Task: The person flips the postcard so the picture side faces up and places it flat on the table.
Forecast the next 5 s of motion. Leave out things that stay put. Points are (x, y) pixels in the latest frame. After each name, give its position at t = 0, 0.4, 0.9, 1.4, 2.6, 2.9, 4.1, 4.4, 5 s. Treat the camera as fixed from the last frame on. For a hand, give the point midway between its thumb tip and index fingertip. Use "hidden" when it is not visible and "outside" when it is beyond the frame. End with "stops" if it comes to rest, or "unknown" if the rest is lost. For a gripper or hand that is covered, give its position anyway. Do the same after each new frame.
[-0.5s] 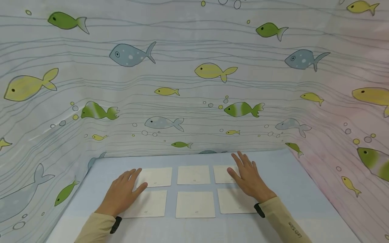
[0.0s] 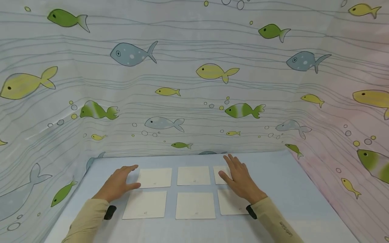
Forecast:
right hand: (219, 165) (205, 168) (184, 170) (171, 171) (165, 173) (165, 173) (165, 173) (164, 171) (160, 176)

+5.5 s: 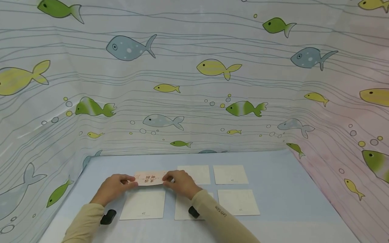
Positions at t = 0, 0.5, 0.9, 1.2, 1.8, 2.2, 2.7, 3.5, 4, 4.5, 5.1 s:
left hand: (132, 184) (134, 184) (135, 183) (134, 183) (134, 184) (132, 183) (128, 190) (127, 201) (125, 198) (124, 199) (123, 196)
right hand: (159, 184) (161, 185) (162, 185) (162, 186) (163, 187) (162, 185) (159, 192) (159, 201) (158, 200) (157, 197) (155, 197)

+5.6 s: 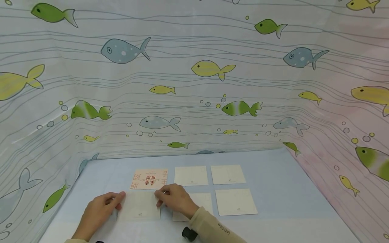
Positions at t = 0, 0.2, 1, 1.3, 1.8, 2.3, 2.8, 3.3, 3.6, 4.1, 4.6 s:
white postcard with blue circles: (139, 206) (139, 205) (139, 192) (139, 192) (138, 202) (139, 212) (139, 214) (140, 212) (141, 211) stops
left hand: (118, 198) (118, 197) (118, 195) (119, 200) (119, 209) (120, 221) (121, 225) (122, 223) (122, 221) stops
right hand: (151, 197) (151, 196) (151, 196) (151, 201) (149, 213) (149, 221) (147, 225) (148, 223) (149, 222) (150, 219) (150, 218)

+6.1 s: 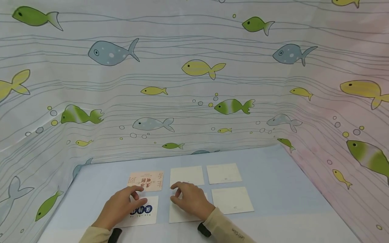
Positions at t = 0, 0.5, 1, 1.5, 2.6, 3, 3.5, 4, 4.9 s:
left hand: (141, 197) (156, 184) (165, 175) (169, 176) (168, 174) (168, 173) (168, 173) (168, 169) (170, 173)
right hand: (167, 195) (182, 184) (191, 180) (197, 172) stops

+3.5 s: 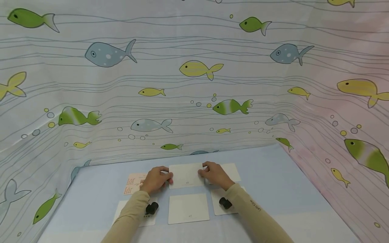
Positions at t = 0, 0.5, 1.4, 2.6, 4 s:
left hand: (167, 174) (167, 170) (169, 174) (171, 191) (170, 187)
right hand: (196, 169) (196, 168) (195, 171) (198, 189) (196, 186)

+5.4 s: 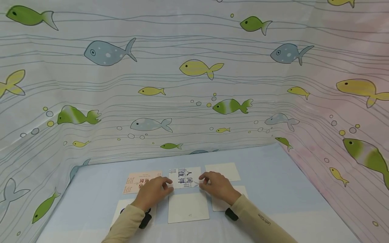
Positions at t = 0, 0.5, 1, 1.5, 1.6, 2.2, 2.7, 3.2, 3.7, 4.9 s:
left hand: (168, 188) (171, 199) (170, 204) (170, 206) (170, 205) (168, 200) (168, 201) (169, 198) (168, 195) (170, 220)
right hand: (196, 184) (199, 188) (200, 196) (200, 199) (200, 199) (199, 199) (200, 197) (201, 198) (201, 194) (199, 218)

